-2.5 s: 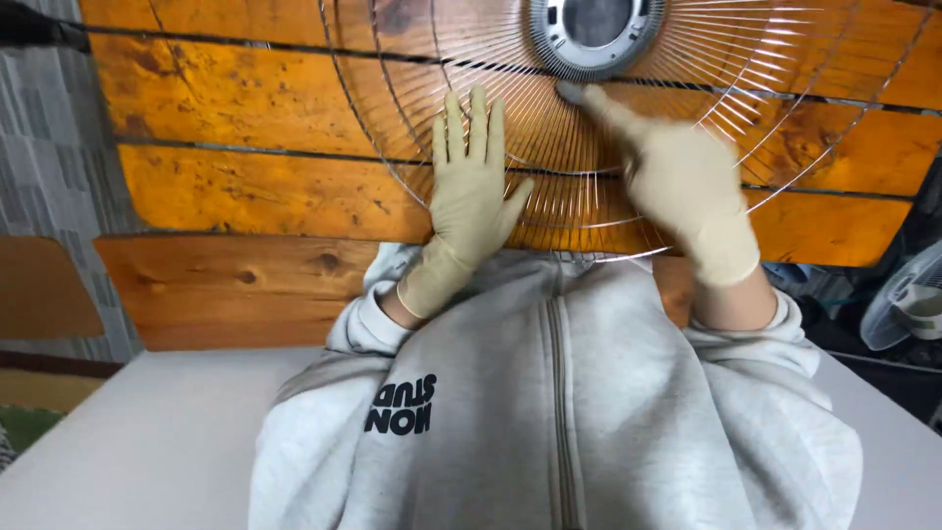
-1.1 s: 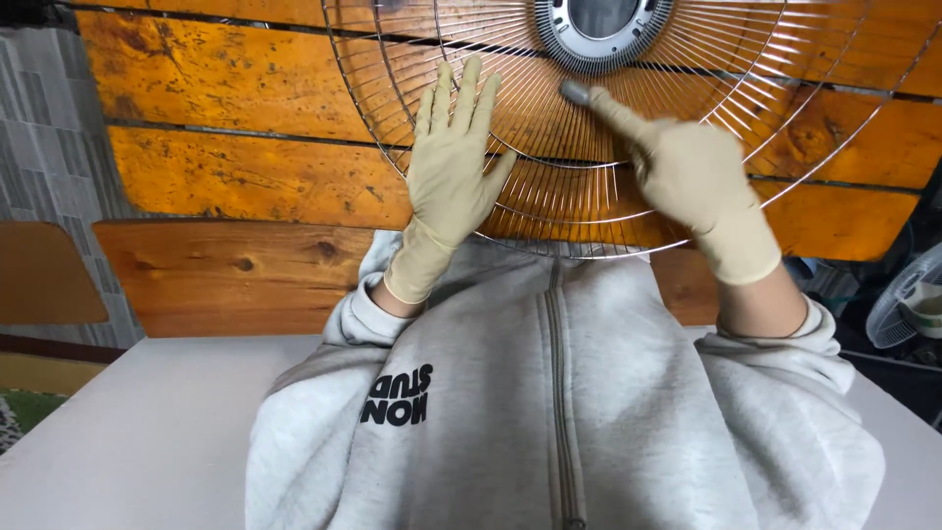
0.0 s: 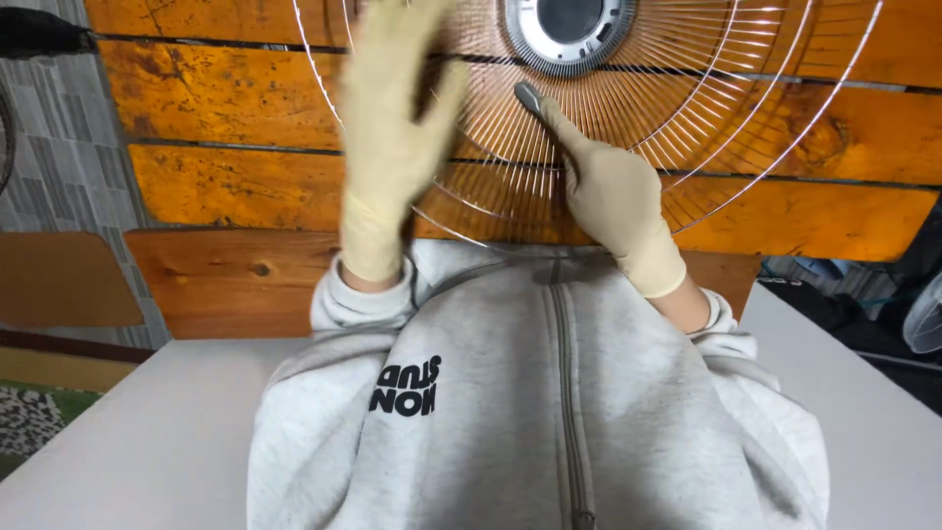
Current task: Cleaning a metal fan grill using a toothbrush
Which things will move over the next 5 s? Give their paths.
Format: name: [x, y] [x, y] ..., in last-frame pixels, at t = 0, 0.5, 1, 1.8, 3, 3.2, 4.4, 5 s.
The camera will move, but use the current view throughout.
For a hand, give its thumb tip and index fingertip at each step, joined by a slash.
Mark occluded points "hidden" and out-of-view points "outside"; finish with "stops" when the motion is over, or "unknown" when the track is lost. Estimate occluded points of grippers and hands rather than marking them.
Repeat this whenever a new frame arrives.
round metal fan grill: [570, 15] [588, 21] [588, 22] [578, 17] [582, 14] [593, 12] [601, 19] [600, 20]
gray toothbrush: [548, 125] [571, 184] [594, 117] [605, 115] [593, 107] [577, 148] [571, 149] [548, 172]
left hand: [459, 66]/outside [506, 137]/[481, 57] [497, 138]/[484, 51] [496, 135]/[480, 51] [501, 134]/[482, 49] [498, 128]/[487, 46] [477, 61]/outside [525, 166]/[488, 81]
right hand: [571, 151]/[540, 97] [595, 204]/[565, 168] [605, 139]/[593, 112] [611, 133]/[626, 137] [610, 135]/[582, 77] [602, 169]/[550, 126] [593, 165]/[542, 133] [596, 190]/[523, 152]

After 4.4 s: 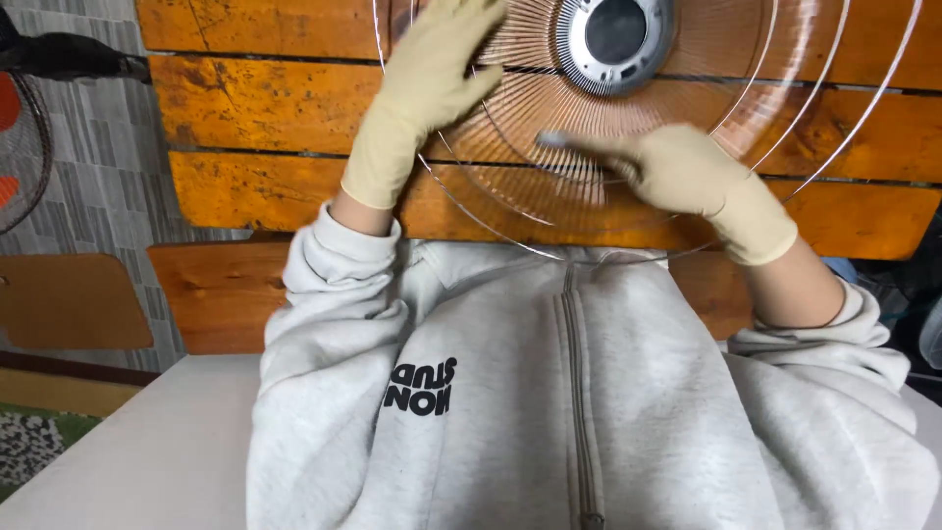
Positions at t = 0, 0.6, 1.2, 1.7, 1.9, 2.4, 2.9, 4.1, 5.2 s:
round metal fan grill: [615, 29] [613, 33] [618, 33] [616, 33] [618, 36] [620, 40] [620, 38] [612, 49] [623, 49]
gray toothbrush: [589, 150] [566, 174] [584, 169] [593, 152] [624, 123] [604, 164] [604, 158] [603, 142] [650, 142]
left hand: [501, 71]/[507, 3] [544, 169]/[509, 90] [558, 166]/[504, 85] [559, 161]/[501, 82] [560, 161]/[502, 83] [547, 165]/[505, 78] [528, 157]/[504, 55] [563, 187]/[519, 105] [557, 173]/[524, 96]
right hand: [610, 165]/[561, 136] [613, 189]/[542, 155] [619, 192]/[552, 149] [636, 190]/[577, 136] [649, 141]/[615, 100] [637, 182]/[578, 144] [645, 186]/[579, 137] [640, 183]/[582, 116] [672, 177]/[630, 118]

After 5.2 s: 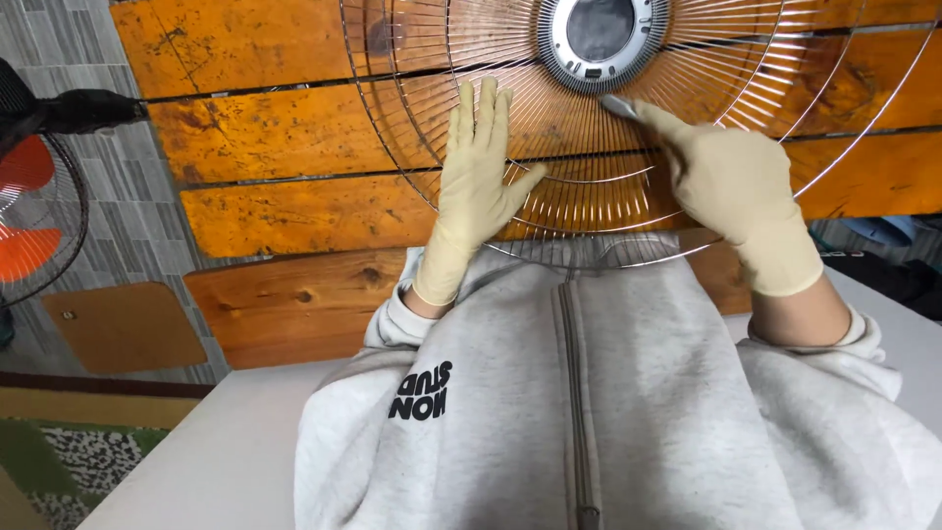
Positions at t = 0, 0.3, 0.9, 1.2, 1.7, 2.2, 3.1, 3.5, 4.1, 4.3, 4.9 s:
round metal fan grill: [601, 26] [603, 18] [601, 2] [603, 2] [604, 10] [613, 21] [603, 34] [603, 30] [607, 23] [611, 22] [620, 42]
gray toothbrush: [640, 122] [603, 110] [574, 154] [582, 157] [581, 131] [601, 149] [566, 161] [614, 123] [601, 130] [598, 137] [622, 120]
left hand: [548, 165]/[504, 91] [540, 122]/[514, 41] [571, 179]/[507, 79] [566, 171]/[507, 78] [525, 121]/[496, 34] [557, 191]/[510, 110] [456, 107]/[431, 50] [526, 186]/[492, 116] [530, 165]/[492, 102] [526, 164]/[492, 102] [546, 178]/[513, 86]
right hand: [667, 156]/[616, 99] [644, 150]/[584, 80] [607, 153]/[575, 146] [615, 166]/[608, 167] [618, 175]/[593, 121] [617, 164]/[614, 149] [592, 179]/[585, 168] [633, 155]/[642, 138] [631, 166]/[632, 146] [637, 161]/[633, 152] [636, 130]/[645, 125]

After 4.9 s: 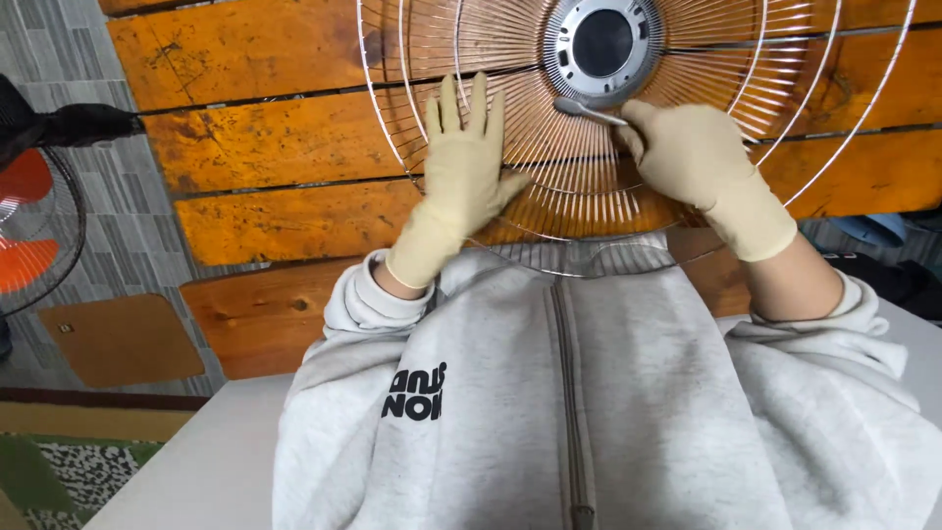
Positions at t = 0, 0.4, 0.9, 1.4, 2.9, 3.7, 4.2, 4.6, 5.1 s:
round metal fan grill: [602, 43] [603, 25] [599, 24] [605, 28] [551, 8] [541, 22] stops
gray toothbrush: [608, 119] [568, 174] [585, 154] [630, 119] [602, 104] [571, 134] [566, 139] [594, 118] [579, 112]
left hand: [535, 178]/[500, 88] [552, 198]/[506, 92] [557, 192]/[505, 93] [550, 191]/[504, 89] [493, 170]/[458, 73] [490, 178]/[458, 84] [487, 176]/[460, 80] [495, 169]/[462, 79] [492, 168]/[473, 78]
right hand: [622, 128]/[630, 123] [584, 186]/[587, 180] [609, 170]/[609, 151] [640, 128]/[662, 130] [609, 120]/[615, 116] [571, 146]/[573, 133] [583, 153]/[594, 140] [610, 128]/[614, 122] [631, 137]/[584, 95]

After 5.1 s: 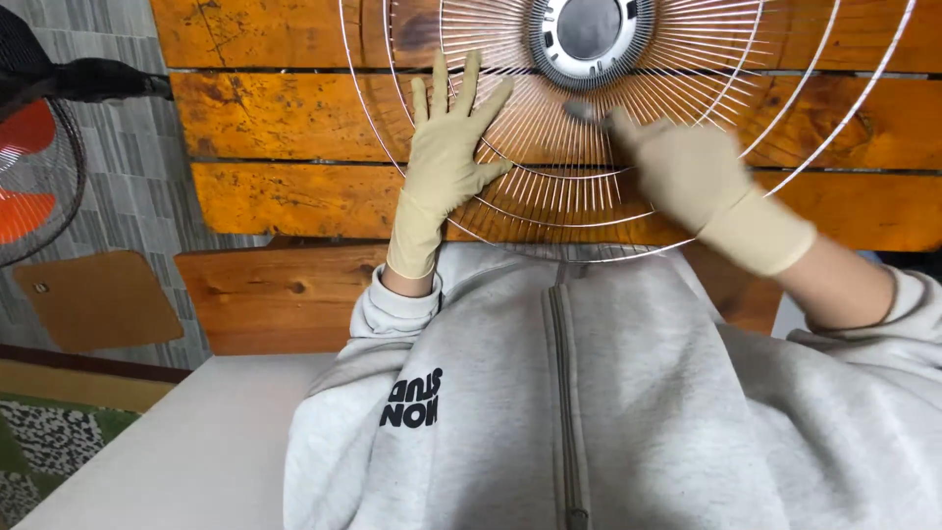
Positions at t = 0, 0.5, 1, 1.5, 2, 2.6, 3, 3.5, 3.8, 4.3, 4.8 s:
round metal fan grill: [589, 26] [575, 52] [592, 60] [591, 49] [589, 55] [592, 54] [570, 63] [575, 58] [577, 52] [576, 51] [566, 41]
gray toothbrush: [609, 125] [541, 165] [594, 136] [550, 174] [592, 155] [601, 180] [629, 150] [622, 139] [616, 122] [608, 106] [571, 73]
left hand: [516, 169]/[512, 78] [479, 93]/[457, 20] [534, 182]/[497, 116] [532, 184]/[493, 110] [537, 185]/[493, 112] [520, 169]/[492, 102] [470, 149]/[455, 92] [541, 216]/[531, 149] [537, 214]/[532, 145] [531, 208]/[529, 143] [539, 211]/[528, 139]
right hand: [658, 155]/[617, 109] [587, 184]/[543, 145] [624, 168]/[598, 122] [586, 191]/[556, 167] [637, 198]/[635, 194] [612, 194]/[629, 192] [639, 157]/[658, 158] [635, 149]/[660, 152] [625, 132]/[648, 141] [623, 117]/[643, 119] [580, 85]/[606, 92]

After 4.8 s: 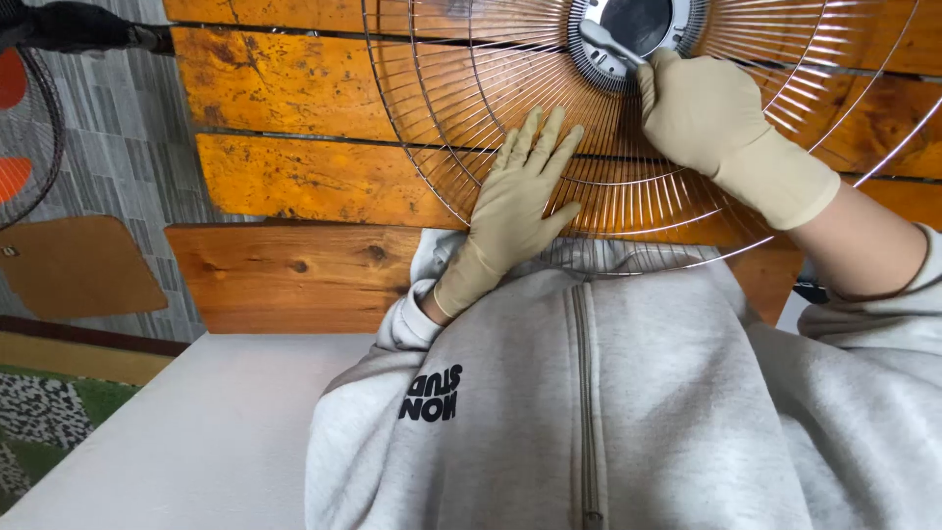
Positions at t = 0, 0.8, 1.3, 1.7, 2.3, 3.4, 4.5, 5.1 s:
gray toothbrush: [630, 56] [738, 64] [673, 2] [630, 58] [744, 0] [609, 176] [623, 143] [648, 191]
left hand: [583, 206]/[580, 128] [581, 202]/[581, 129] [575, 203]/[582, 129] [579, 201]/[581, 129] [577, 196]/[580, 124] [568, 201]/[571, 120] [572, 187]/[574, 122] [563, 189]/[579, 137]
right hand: [641, 71]/[664, 79] [751, 79]/[780, 85] [678, 10]/outside [644, 74]/[668, 78] [770, 13]/[780, 12] [623, 195]/[633, 181] [650, 185]/[628, 169] outside

